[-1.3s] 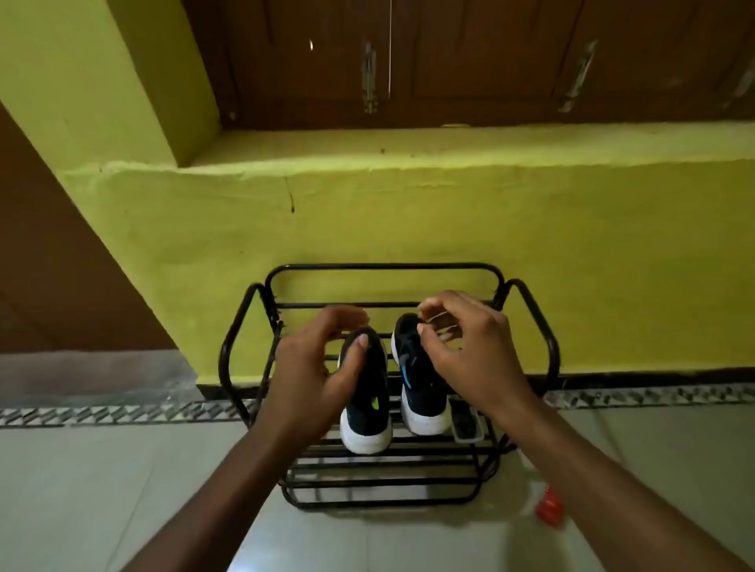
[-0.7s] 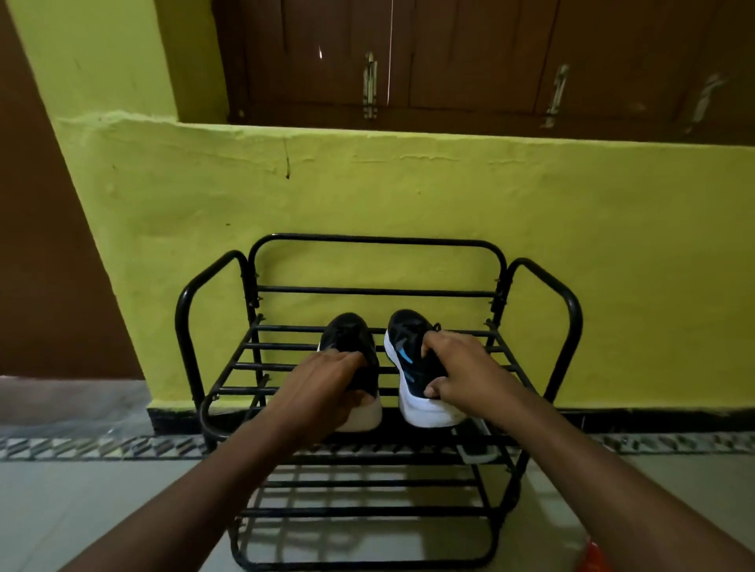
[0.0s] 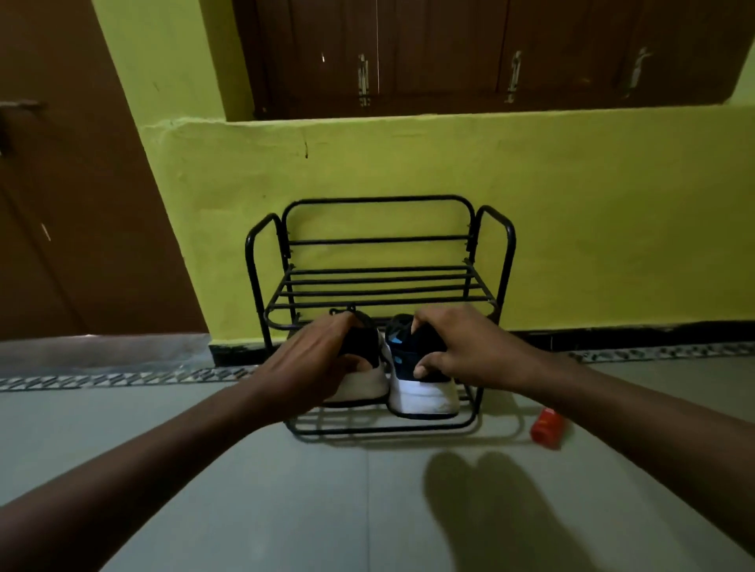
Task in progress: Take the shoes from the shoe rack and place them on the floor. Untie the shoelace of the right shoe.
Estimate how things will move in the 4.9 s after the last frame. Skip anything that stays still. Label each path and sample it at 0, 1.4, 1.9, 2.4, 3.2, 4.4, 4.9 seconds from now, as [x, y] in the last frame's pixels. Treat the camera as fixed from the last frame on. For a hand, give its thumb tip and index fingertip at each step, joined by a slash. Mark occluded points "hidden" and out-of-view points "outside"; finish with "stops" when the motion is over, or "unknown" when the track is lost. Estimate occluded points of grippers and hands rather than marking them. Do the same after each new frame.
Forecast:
black sneaker with white sole: [354, 361] [368, 491] [365, 502] stops
black sneaker with white sole: [418, 366] [414, 488] stops
black shoelace: hidden [412, 464] [414, 464] [420, 467] [415, 468] [413, 467] [404, 448]
left hand: [365, 359]/[368, 329] [373, 545]/[373, 522] [401, 465]/[408, 456] [413, 470]/[414, 469] [414, 460]/[410, 456] [410, 466]/[404, 457] [403, 423]/[405, 431]
right hand: [412, 370]/[411, 335] [406, 534]/[412, 512] [425, 490]/[427, 468] [429, 486]/[430, 480] [432, 491]/[431, 476] stops

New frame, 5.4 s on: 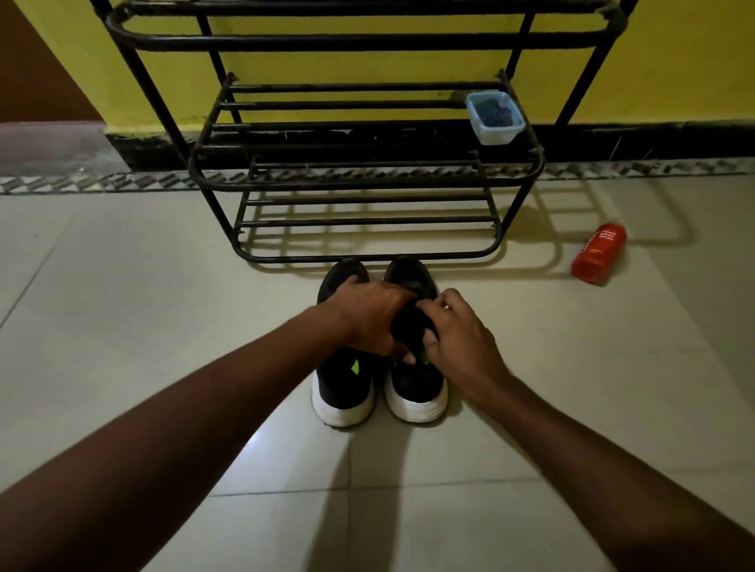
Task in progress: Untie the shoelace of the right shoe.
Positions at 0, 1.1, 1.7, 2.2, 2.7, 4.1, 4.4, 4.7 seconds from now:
black shoelace: [412, 309] [424, 309] [449, 294] [444, 292] [434, 312] [418, 306] [423, 309] [426, 304]
left hand: [412, 361]/[414, 301] [416, 358]/[401, 307] [416, 361]/[400, 310] [415, 360]/[401, 310] [416, 361]/[406, 308] [405, 304]/[410, 295] [413, 304]/[415, 304] [426, 292]/[418, 296]
right hand: [427, 330]/[416, 298] [430, 316]/[424, 309] [468, 275]/[469, 279] [455, 282]/[451, 289] [437, 318]/[435, 313] [437, 339]/[439, 321] [438, 338]/[436, 317] [436, 344]/[432, 312]

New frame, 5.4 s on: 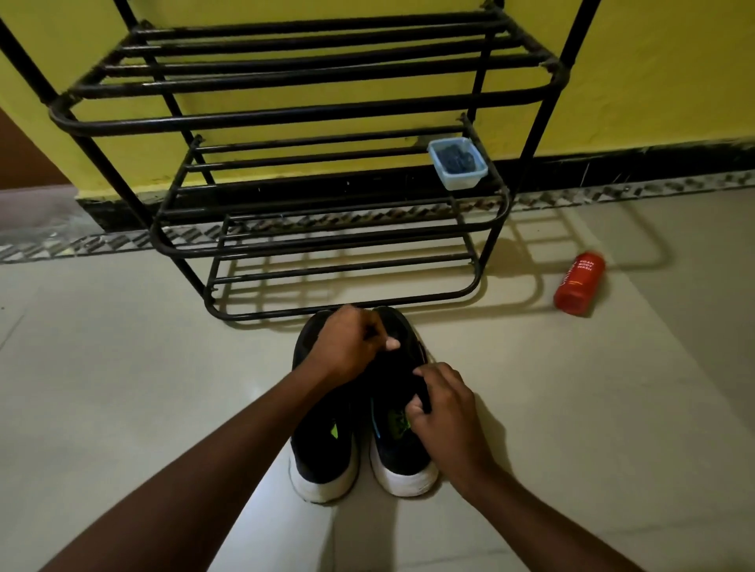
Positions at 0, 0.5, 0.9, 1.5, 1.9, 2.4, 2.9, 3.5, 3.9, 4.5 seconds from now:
black shoelace: [390, 354] [381, 354] [361, 351] [395, 352] [408, 349] [411, 346] [431, 350] [445, 345] [434, 349] [419, 373]
left hand: [395, 339]/[385, 342] [381, 340]/[373, 338] [339, 302]/[338, 315] [395, 401]/[389, 353] [400, 404]/[394, 344] [401, 404]/[397, 344] [402, 404]/[393, 342] [401, 404]/[390, 344] [400, 407]/[387, 352] [392, 355]/[392, 348]
right hand: [420, 405]/[415, 376] [420, 404]/[416, 379] [419, 401]/[415, 372] [401, 360]/[397, 356] [413, 352]/[413, 351] [409, 340]/[405, 344] [438, 320]/[439, 330] [475, 298]/[470, 306] [442, 334]/[441, 342] [416, 372]/[425, 362]

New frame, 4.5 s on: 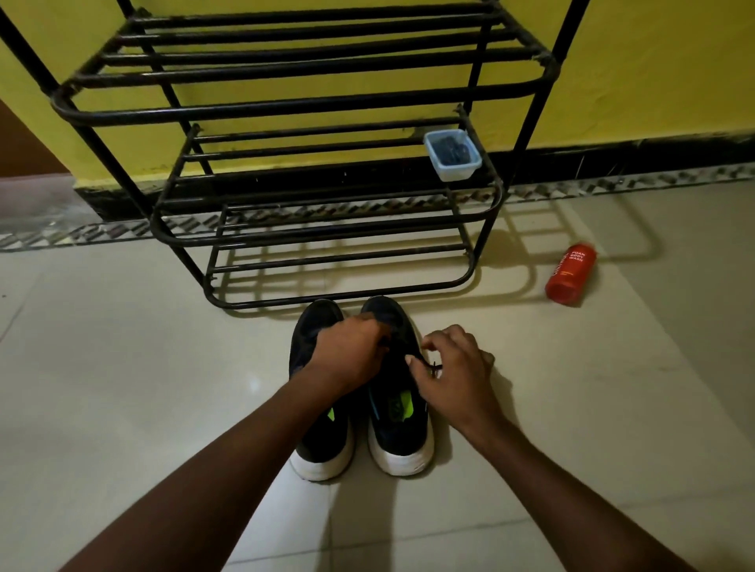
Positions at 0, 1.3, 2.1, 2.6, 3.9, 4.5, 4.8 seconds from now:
black shoelace: [413, 359] [386, 335] [383, 336] [361, 303] [410, 327] [422, 327] [426, 335]
left hand: [387, 341]/[387, 335] [389, 315]/[385, 321] [387, 313]/[375, 310] [351, 257]/[359, 275] [391, 396]/[373, 347] stops
right hand: [410, 358]/[419, 349] [415, 377]/[412, 359] [416, 379]/[412, 359] [420, 382]/[415, 355] [416, 332]/[405, 323] [416, 318]/[425, 328] [423, 311]/[432, 315]

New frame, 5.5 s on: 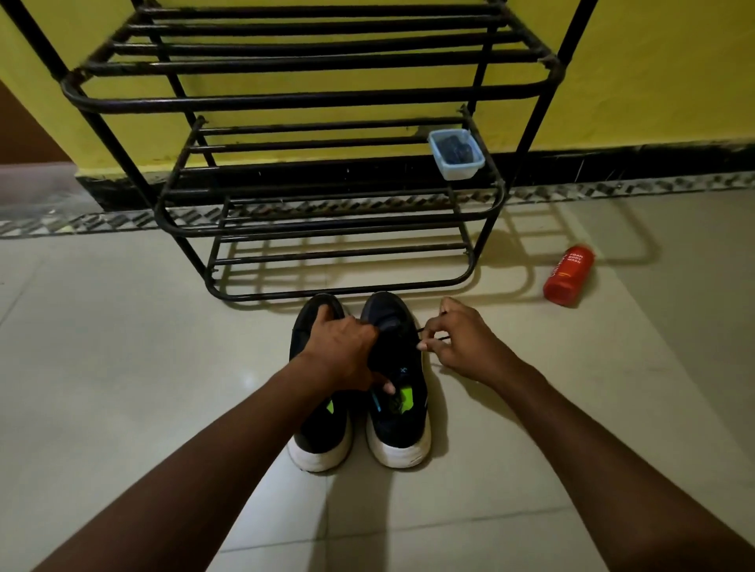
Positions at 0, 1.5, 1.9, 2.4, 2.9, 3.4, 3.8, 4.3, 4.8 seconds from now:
black shoelace: [425, 336] [427, 337] [420, 332] [400, 342] [384, 337] [355, 314] [380, 338] [393, 321] [387, 328]
left hand: [392, 387]/[376, 341] [392, 329]/[388, 326] [387, 322]/[381, 322] [378, 335]/[371, 331] [378, 325]/[375, 304] [347, 264]/[351, 282] [385, 380]/[377, 311] [388, 388]/[380, 322] [390, 387]/[378, 321]
right hand: [418, 343]/[424, 344] [412, 369]/[411, 352] [410, 364]/[414, 350] [412, 367]/[417, 357] [412, 366]/[415, 356] [411, 371]/[415, 359] [400, 356]/[398, 326] [406, 320]/[398, 312] [396, 329]/[387, 323]

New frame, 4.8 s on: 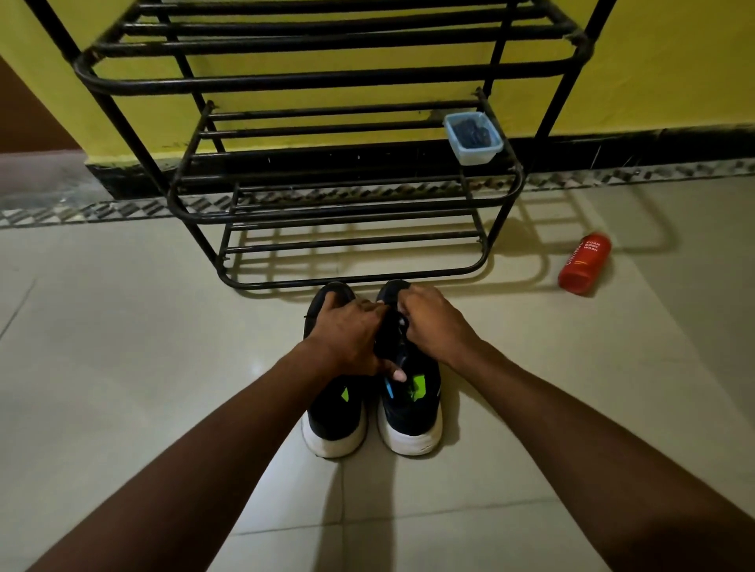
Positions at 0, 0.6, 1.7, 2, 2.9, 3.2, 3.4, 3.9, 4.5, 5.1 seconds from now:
black shoelace: [401, 316] [427, 305] [439, 295] [445, 310] [457, 334] [453, 332] [392, 293] [383, 297] [399, 322] [382, 302]
left hand: [405, 374]/[392, 309] [405, 376]/[389, 306] [406, 375]/[389, 303] [406, 375]/[391, 303] [373, 301]/[381, 298] [361, 286]/[363, 285] [373, 227]/[378, 244] [380, 253]/[369, 272] [387, 328]/[381, 304] [393, 257]/[387, 277]
right hand: [411, 318]/[401, 311] [434, 285]/[429, 291] [458, 268]/[450, 280] [433, 316]/[433, 313] [424, 361]/[423, 347] stops

